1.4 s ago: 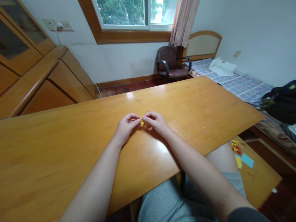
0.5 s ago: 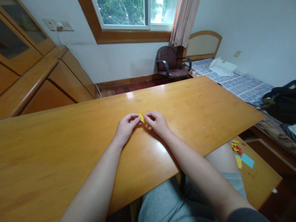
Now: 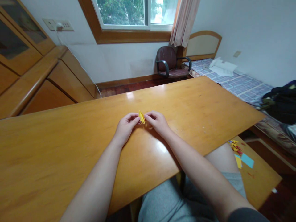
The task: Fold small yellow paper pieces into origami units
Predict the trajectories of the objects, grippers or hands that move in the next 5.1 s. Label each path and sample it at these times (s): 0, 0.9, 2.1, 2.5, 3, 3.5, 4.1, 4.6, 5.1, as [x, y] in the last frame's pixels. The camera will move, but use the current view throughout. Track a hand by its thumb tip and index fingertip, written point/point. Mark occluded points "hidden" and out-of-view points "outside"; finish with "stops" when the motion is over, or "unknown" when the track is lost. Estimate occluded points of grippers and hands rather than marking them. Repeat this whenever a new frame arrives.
left hand: [141, 118]/[140, 117] [141, 119]/[138, 115] [140, 119]/[141, 119] [140, 118]/[141, 117] [140, 118]/[140, 117] [140, 119]/[139, 118] [142, 120]/[141, 119] [145, 122]/[143, 123] [143, 123]/[142, 125]

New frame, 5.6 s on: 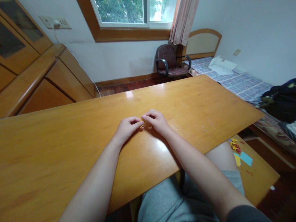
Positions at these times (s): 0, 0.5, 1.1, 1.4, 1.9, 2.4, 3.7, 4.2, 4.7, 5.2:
folded yellow origami paper: [142, 121] [141, 117] [140, 121] [140, 122] [143, 117] [142, 116] stops
left hand: [145, 123]/[143, 125] [143, 119]/[141, 122] [142, 118]/[140, 120] [142, 119]/[140, 120] [142, 119]/[141, 121] [141, 118]/[141, 121] [141, 120]/[142, 123] [141, 119]/[142, 123] [142, 119]/[141, 122] [142, 119]/[138, 116]
right hand: [142, 117]/[143, 120] [145, 113]/[144, 117] [142, 118]/[143, 120] [142, 118]/[143, 120] [145, 115]/[146, 117] [143, 118]/[146, 112] [143, 119]/[143, 120] stops

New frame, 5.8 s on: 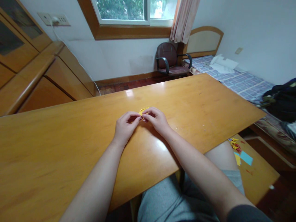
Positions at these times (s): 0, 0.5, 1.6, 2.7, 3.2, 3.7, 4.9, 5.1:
left hand: [141, 118]/[140, 117] [141, 119]/[140, 119] [139, 116]/[138, 116] [139, 117]/[136, 113] stops

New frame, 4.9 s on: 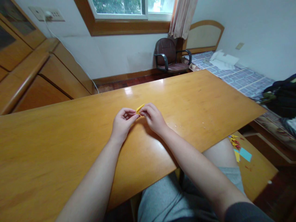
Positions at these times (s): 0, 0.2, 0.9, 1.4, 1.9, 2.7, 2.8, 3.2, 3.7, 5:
right hand: [142, 113]/[140, 115] [142, 113]/[139, 115] [141, 114]/[139, 117] [141, 114]/[139, 115] [142, 114]/[141, 116] [142, 111]/[141, 113] [142, 111]/[142, 113] [142, 111]/[142, 110] [142, 110]/[142, 108] [142, 113]/[142, 107]

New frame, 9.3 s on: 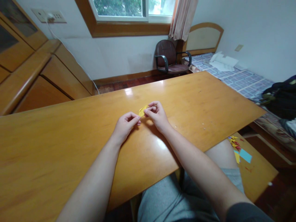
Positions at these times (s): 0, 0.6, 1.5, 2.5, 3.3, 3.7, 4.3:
left hand: [141, 118]/[139, 120] [140, 117]/[139, 120] [141, 117]/[140, 120] [141, 118]/[139, 121] [142, 117]/[140, 120] [138, 114]/[136, 113] [139, 116]/[138, 119]
right hand: [145, 110]/[150, 106] [145, 111]/[150, 106] [143, 113]/[148, 108] [143, 114]/[146, 108] [142, 114]/[144, 105] [143, 112]/[144, 108] [140, 115]/[141, 116]

